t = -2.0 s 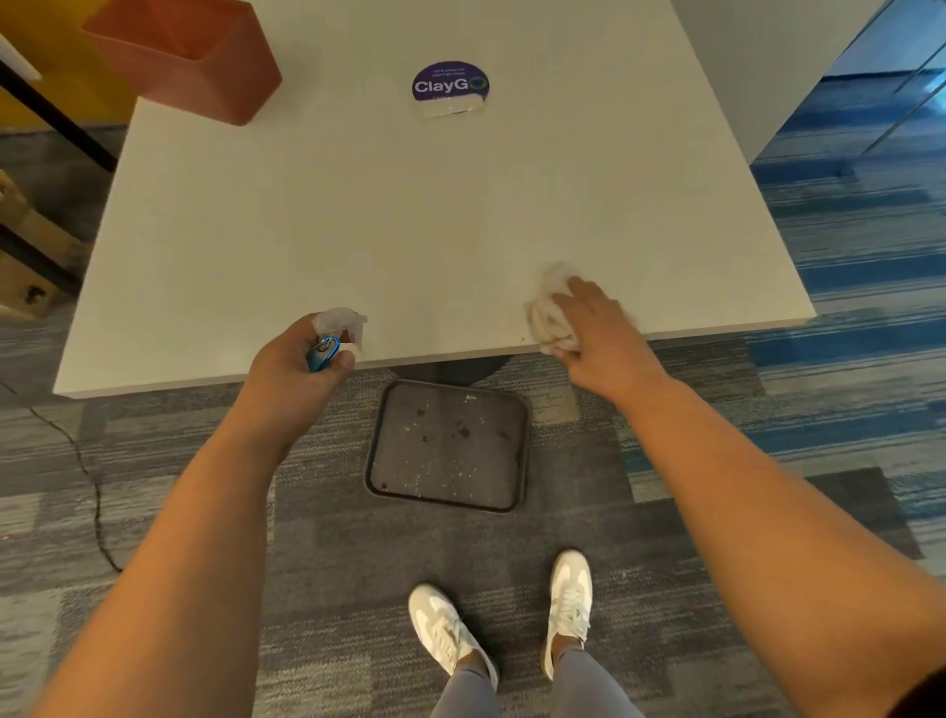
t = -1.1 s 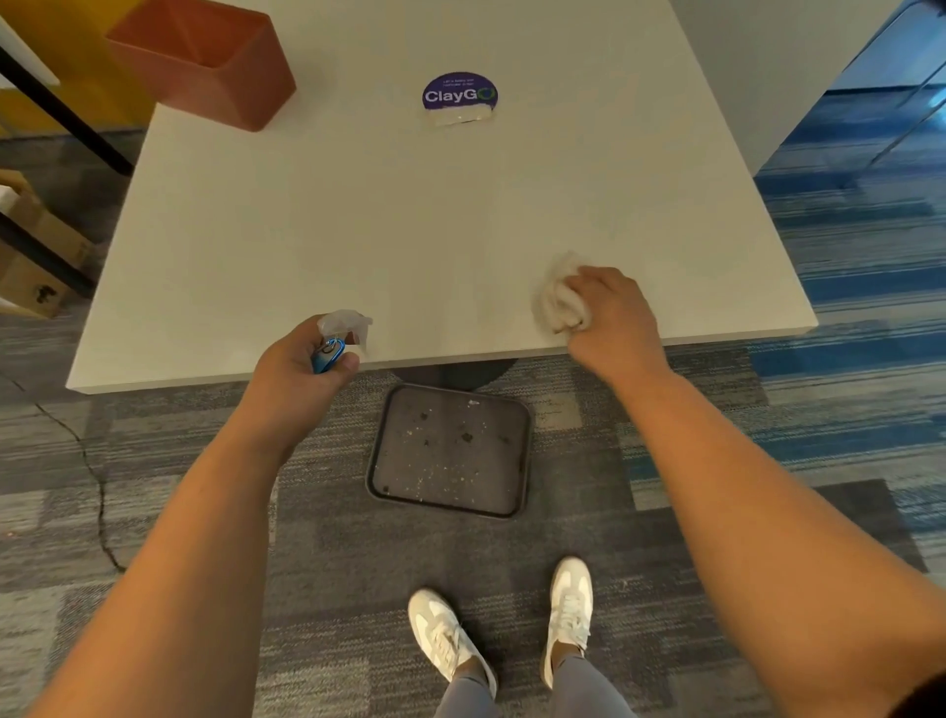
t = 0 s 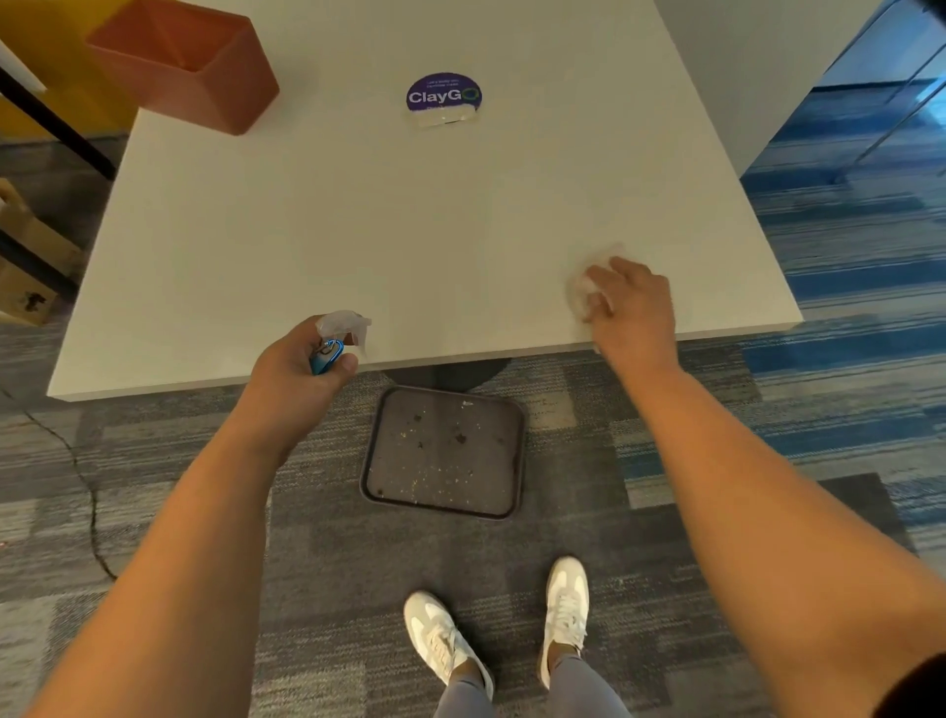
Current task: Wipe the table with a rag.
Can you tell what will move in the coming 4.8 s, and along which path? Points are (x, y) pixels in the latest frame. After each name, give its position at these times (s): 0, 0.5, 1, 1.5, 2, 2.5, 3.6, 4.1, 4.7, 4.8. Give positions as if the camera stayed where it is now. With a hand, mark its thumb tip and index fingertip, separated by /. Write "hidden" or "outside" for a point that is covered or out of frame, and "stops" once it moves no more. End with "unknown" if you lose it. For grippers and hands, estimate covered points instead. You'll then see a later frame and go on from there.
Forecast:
blue spray bottle with white nozzle: (337, 342) (364, 342) (410, 340) (456, 340) (396, 355) (307, 381) (270, 379) (260, 395) (271, 395) (280, 391)
white rag: (593, 287) (634, 305) (725, 293) (629, 322) (605, 315) (487, 342) (420, 356) (378, 355) (456, 392) (470, 365)
left hand: (350, 353)/(361, 324) (377, 352)/(391, 323) (424, 352)/(442, 324) (468, 350)/(486, 324) (415, 362)/(420, 335) (327, 387)/(332, 360) (287, 387)/(294, 355) (275, 404)/(285, 376) (288, 402)/(291, 368) (295, 396)/(296, 364)
right hand: (598, 297)/(594, 274) (645, 319)/(629, 288) (740, 292)/(737, 261) (647, 350)/(619, 312) (634, 343)/(619, 301) (506, 378)/(472, 347) (455, 400)/(414, 364) (417, 401)/(373, 368) (481, 421)/(457, 402) (498, 382)/(465, 355)

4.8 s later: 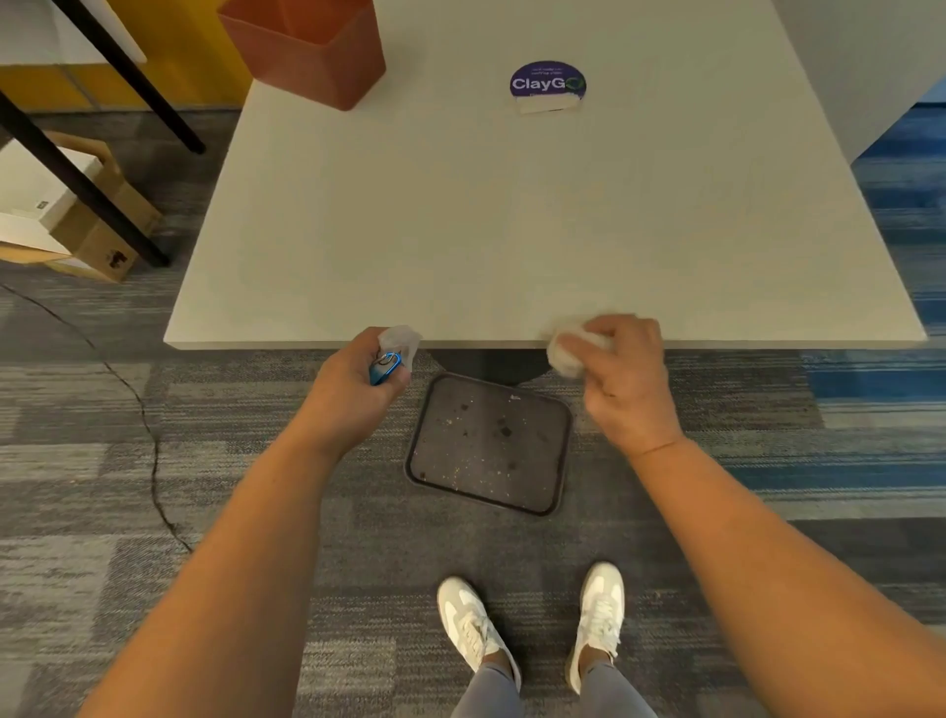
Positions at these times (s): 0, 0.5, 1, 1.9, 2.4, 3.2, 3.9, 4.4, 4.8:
blue spray bottle with white nozzle: (392, 357) (404, 348) (360, 347) (313, 358) (302, 353) (347, 351) (293, 356) (226, 348) (188, 339)
white rag: (572, 351) (598, 299) (598, 296) (442, 335) (453, 319) (480, 325) (461, 297) (410, 287) (391, 270)
left hand: (406, 363)/(408, 333) (419, 355)/(420, 328) (367, 354)/(365, 326) (324, 370)/(329, 330) (313, 366)/(319, 323) (358, 365)/(363, 323) (306, 364)/(306, 322) (238, 357)/(243, 319) (199, 349)/(211, 314)
right hand: (599, 371)/(569, 340) (606, 330)/(579, 296) (605, 330)/(579, 296) (470, 383)/(436, 362) (482, 362)/(449, 342) (507, 367)/(462, 340) (486, 307)/(452, 296) (433, 332)/(395, 307) (406, 305)/(377, 281)

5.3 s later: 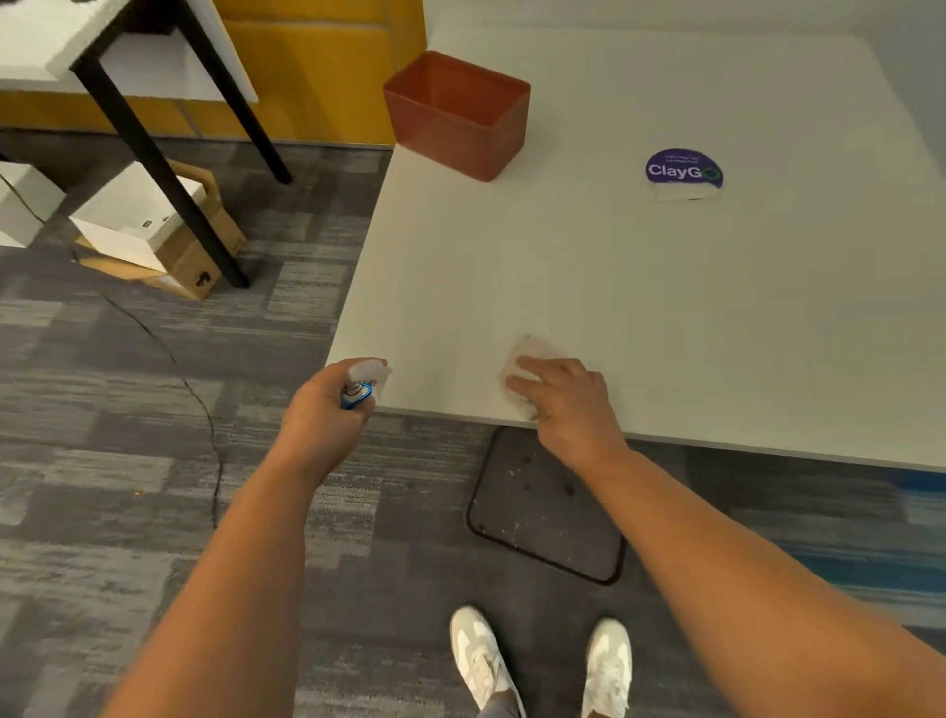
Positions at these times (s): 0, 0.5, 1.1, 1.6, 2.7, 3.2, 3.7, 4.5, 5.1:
blue spray bottle with white nozzle: (362, 385) (430, 330) (540, 293) (585, 280) (757, 197) (746, 187) (696, 196) (572, 224) (513, 247)
white rag: (528, 367) (633, 370) (741, 355) (789, 344) outside outside (854, 190) (778, 242) (752, 268)
left hand: (366, 398)/(384, 363) (435, 340)/(456, 309) (545, 306)/(566, 272) (588, 295)/(611, 264) (768, 209)/(768, 188) (750, 198)/(760, 172) (698, 207)/(708, 179) (574, 237)/(591, 204) (517, 261)/(534, 230)
right hand: (542, 411)/(509, 383) (638, 414)/(602, 382) (745, 405)/(712, 356) (792, 388)/(762, 344) outside (941, 253)/(938, 227) (840, 215)/(829, 194) (770, 277)/(751, 249) (752, 295)/(732, 279)

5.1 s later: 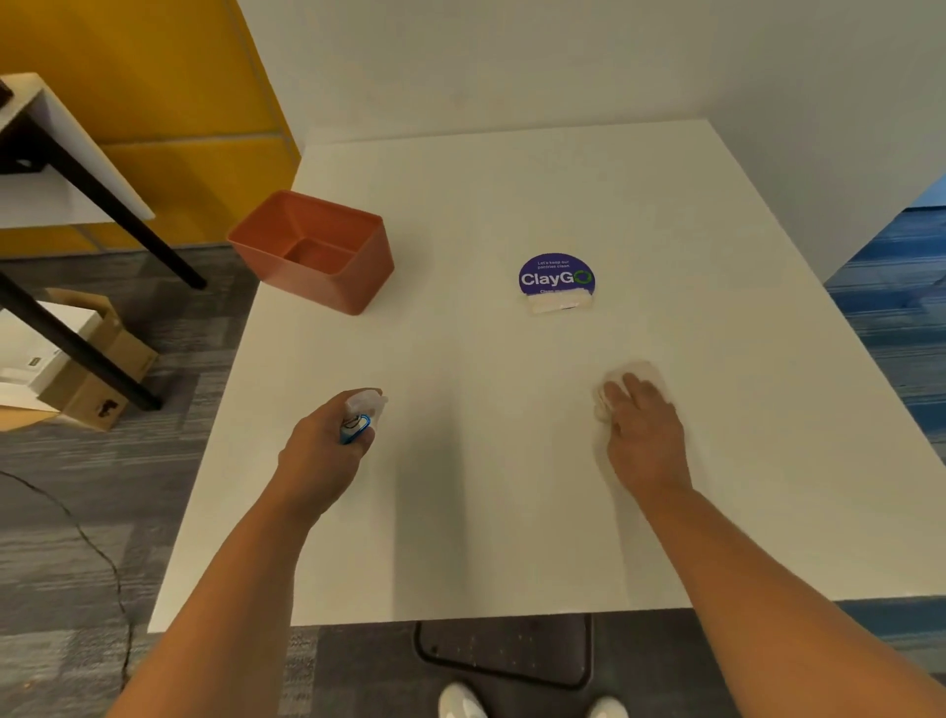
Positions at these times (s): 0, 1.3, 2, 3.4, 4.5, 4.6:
blue spray bottle with white nozzle: (359, 417) (270, 412) (240, 373) (132, 412) (162, 438) (167, 430)
white rag: (627, 389) (528, 393) (456, 319) (272, 400) (367, 410) (388, 400)
left hand: (367, 431)/(381, 395) (277, 426)/(291, 391) (251, 381)/(260, 353) (148, 420)/(154, 385) (184, 445)/(181, 415) (189, 438)/(186, 408)
right hand: (629, 423)/(612, 399) (525, 432)/(510, 402) (454, 352)/(440, 329) (279, 427)/(252, 414) (386, 439)/(355, 421) (403, 422)/(376, 404)

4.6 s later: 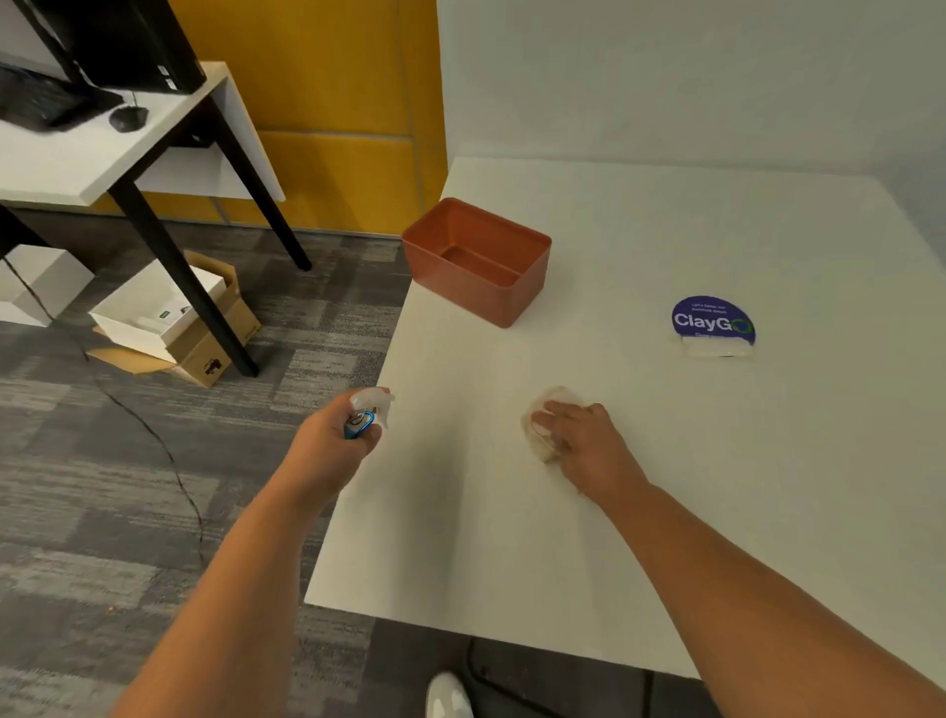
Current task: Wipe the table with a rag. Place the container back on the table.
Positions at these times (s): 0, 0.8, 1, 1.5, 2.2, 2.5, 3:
blue spray bottle with white nozzle: (365, 415) (408, 269) (408, 220) (434, 191) (471, 260) stops
white rag: (548, 420) (541, 306) (508, 257) (463, 238) (522, 284) (525, 295) (525, 294)
red plastic container: (477, 259) (477, 259) (477, 259) (477, 259) (523, 281) (528, 291) (528, 291)
left hand: (378, 424)/(389, 398) (428, 276)/(417, 248) (430, 226)/(423, 199) (451, 187)/(436, 171) (488, 267)/(476, 260) (496, 271)/(483, 266) (495, 266)/(478, 239)
right hand: (562, 445)/(534, 421) (558, 302)/(546, 287) (521, 256)/(515, 241) (465, 240)/(468, 230) (528, 286)/(525, 271) (528, 301)/(540, 290) (540, 296)/(546, 282)

